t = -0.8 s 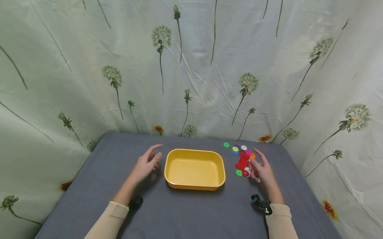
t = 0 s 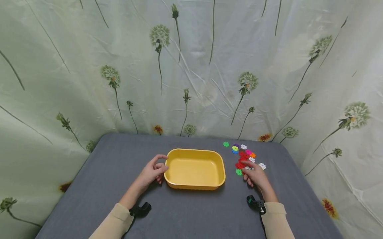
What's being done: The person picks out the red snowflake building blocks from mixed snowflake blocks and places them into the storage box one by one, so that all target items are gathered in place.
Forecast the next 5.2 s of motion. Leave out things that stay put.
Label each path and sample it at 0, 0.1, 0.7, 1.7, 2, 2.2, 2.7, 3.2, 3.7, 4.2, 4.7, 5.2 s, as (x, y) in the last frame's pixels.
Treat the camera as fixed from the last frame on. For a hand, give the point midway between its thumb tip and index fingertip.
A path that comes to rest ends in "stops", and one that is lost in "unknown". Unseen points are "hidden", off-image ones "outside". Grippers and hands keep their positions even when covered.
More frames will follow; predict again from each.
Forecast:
yellow plastic storage box: (195, 169) (195, 169) (195, 170) (199, 170) (201, 170) (204, 170) (208, 171) stops
red snowflake block: (239, 165) (239, 165) (238, 166) (238, 165) (239, 157) (232, 153) (206, 152) (193, 160) (187, 164) stops
left hand: (166, 163) (166, 164) (166, 165) (170, 166) (174, 165) (177, 165) (182, 166) (182, 167) (182, 167) (182, 167) (181, 166) (180, 164)
right hand: (240, 167) (240, 167) (238, 167) (240, 163) (240, 157) (234, 153) (208, 150) (193, 159) (186, 163) (186, 164) (189, 157) (219, 143)

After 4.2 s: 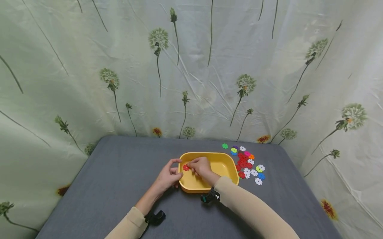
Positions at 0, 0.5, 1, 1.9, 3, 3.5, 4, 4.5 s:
red snowflake block: hidden hidden hidden (239, 166) (240, 165) (233, 155) (209, 150) (194, 158)
right hand: (185, 166) (188, 159) (217, 144) (236, 165) (238, 165) (233, 154) (209, 150) (194, 158)

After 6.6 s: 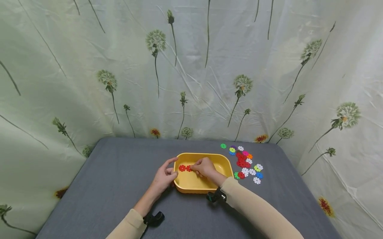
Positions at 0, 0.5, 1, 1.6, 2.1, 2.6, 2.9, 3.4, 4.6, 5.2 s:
red snowflake block: hidden hidden hidden (240, 164) (240, 164) (240, 164) (240, 163) (240, 163) (242, 159) (235, 153)
right hand: (190, 170) (192, 164) (206, 155) (237, 150) (244, 158) (242, 164) (242, 166) (244, 165) (244, 158) (236, 152)

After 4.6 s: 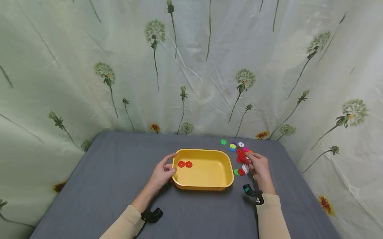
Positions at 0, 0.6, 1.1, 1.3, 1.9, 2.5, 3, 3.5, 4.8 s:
red snowflake block: (242, 156) (236, 150) (223, 146) (215, 146) (199, 155) (196, 163) stops
right hand: (245, 155) (236, 149) (223, 146) (215, 147) (199, 156) (195, 164) (196, 166) (196, 168) (238, 146)

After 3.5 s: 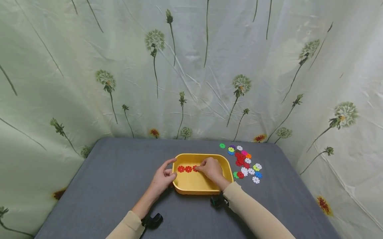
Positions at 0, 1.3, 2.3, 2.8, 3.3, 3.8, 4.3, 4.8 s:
red snowflake block: hidden (239, 163) (239, 163) (239, 163) (240, 162) (239, 156) (232, 152) (214, 155)
right hand: (196, 171) (236, 149) (242, 160) (242, 162) (244, 163) (243, 157) (233, 151) (214, 155)

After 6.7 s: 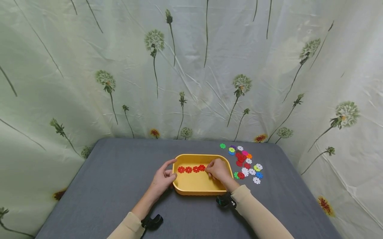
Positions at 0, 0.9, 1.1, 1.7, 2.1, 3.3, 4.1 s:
red snowflake block: (241, 175) (241, 175) (241, 175) (241, 175) (241, 175) (240, 163) (222, 157)
right hand: (204, 172) (208, 160) (219, 153) (242, 155) (243, 169) (240, 166) (218, 160)

